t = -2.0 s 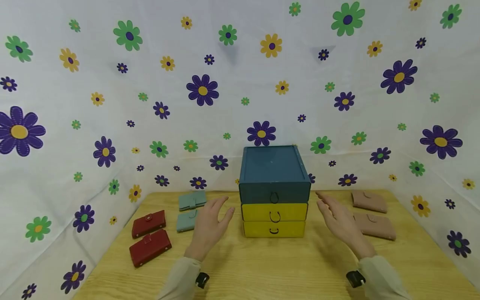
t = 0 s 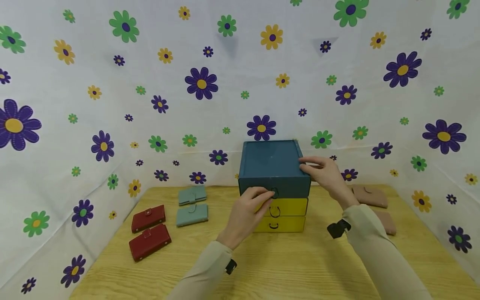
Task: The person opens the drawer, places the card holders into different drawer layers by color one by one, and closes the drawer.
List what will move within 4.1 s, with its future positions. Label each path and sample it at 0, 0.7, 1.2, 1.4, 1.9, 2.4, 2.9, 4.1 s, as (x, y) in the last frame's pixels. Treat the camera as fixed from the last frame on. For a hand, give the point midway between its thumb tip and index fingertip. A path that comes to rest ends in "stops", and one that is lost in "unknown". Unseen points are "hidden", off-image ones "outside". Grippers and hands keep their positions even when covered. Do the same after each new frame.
dark blue drawer with ring pull: (275, 187) (275, 189) (276, 190) (276, 192) (277, 194) (277, 197) stops
left hand: (264, 195) (267, 198) (268, 201) (268, 203) (268, 207) (269, 212) (268, 215) (268, 218)

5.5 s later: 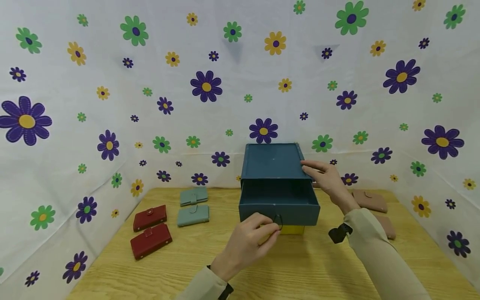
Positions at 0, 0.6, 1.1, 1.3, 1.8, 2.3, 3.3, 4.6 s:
left hand: (270, 228) (270, 232) (271, 228) (267, 226) (241, 212) (223, 207) (197, 206) (192, 211)

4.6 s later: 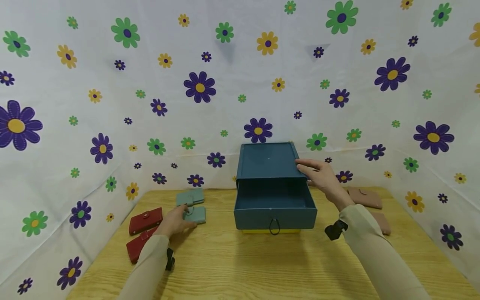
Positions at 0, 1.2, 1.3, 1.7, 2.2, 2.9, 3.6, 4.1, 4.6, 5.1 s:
light teal card holder: (193, 216) (196, 216) (196, 215) (196, 216) (196, 208) (202, 196) (207, 182) (216, 176) (236, 182) (255, 188)
left hand: (188, 213) (189, 215) (190, 215) (189, 214) (189, 208) (195, 197) (198, 186) (207, 181) (225, 185) (242, 191)

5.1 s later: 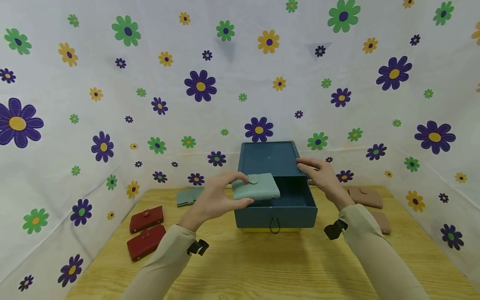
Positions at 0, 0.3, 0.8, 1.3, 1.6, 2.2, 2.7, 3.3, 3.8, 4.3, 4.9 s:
light teal card holder: (256, 187) (260, 189) (259, 202) stops
left hand: (242, 190) (246, 190) (246, 185) (237, 181) (228, 178) (215, 180) (206, 188) (191, 196) (182, 200) stops

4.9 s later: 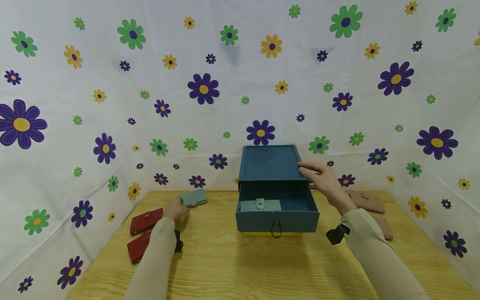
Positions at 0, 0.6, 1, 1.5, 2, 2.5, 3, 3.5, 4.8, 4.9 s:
light teal card holder: (193, 198) (197, 199) (198, 200) (198, 200) (198, 202) (198, 203) (196, 202) (195, 195) (199, 184) (201, 182)
left hand: (182, 202) (184, 203) (186, 206) (188, 207) (187, 205) (189, 210) (186, 205) (186, 198) (188, 187) (190, 185)

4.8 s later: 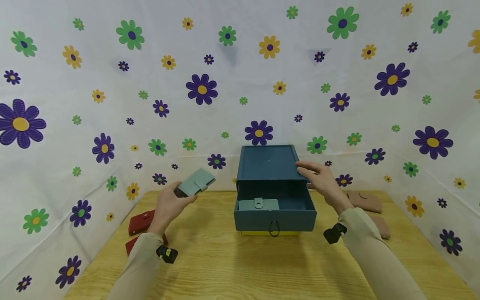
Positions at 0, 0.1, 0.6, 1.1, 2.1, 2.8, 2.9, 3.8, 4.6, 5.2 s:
light teal card holder: (197, 182) (198, 180) (203, 175) (210, 170) (230, 167) (252, 174) (256, 176) (275, 189) (277, 201) (277, 201)
left hand: (186, 187) (188, 185) (193, 180) (198, 175) (216, 172) (234, 176) (237, 178) (254, 187) (259, 185) (248, 183)

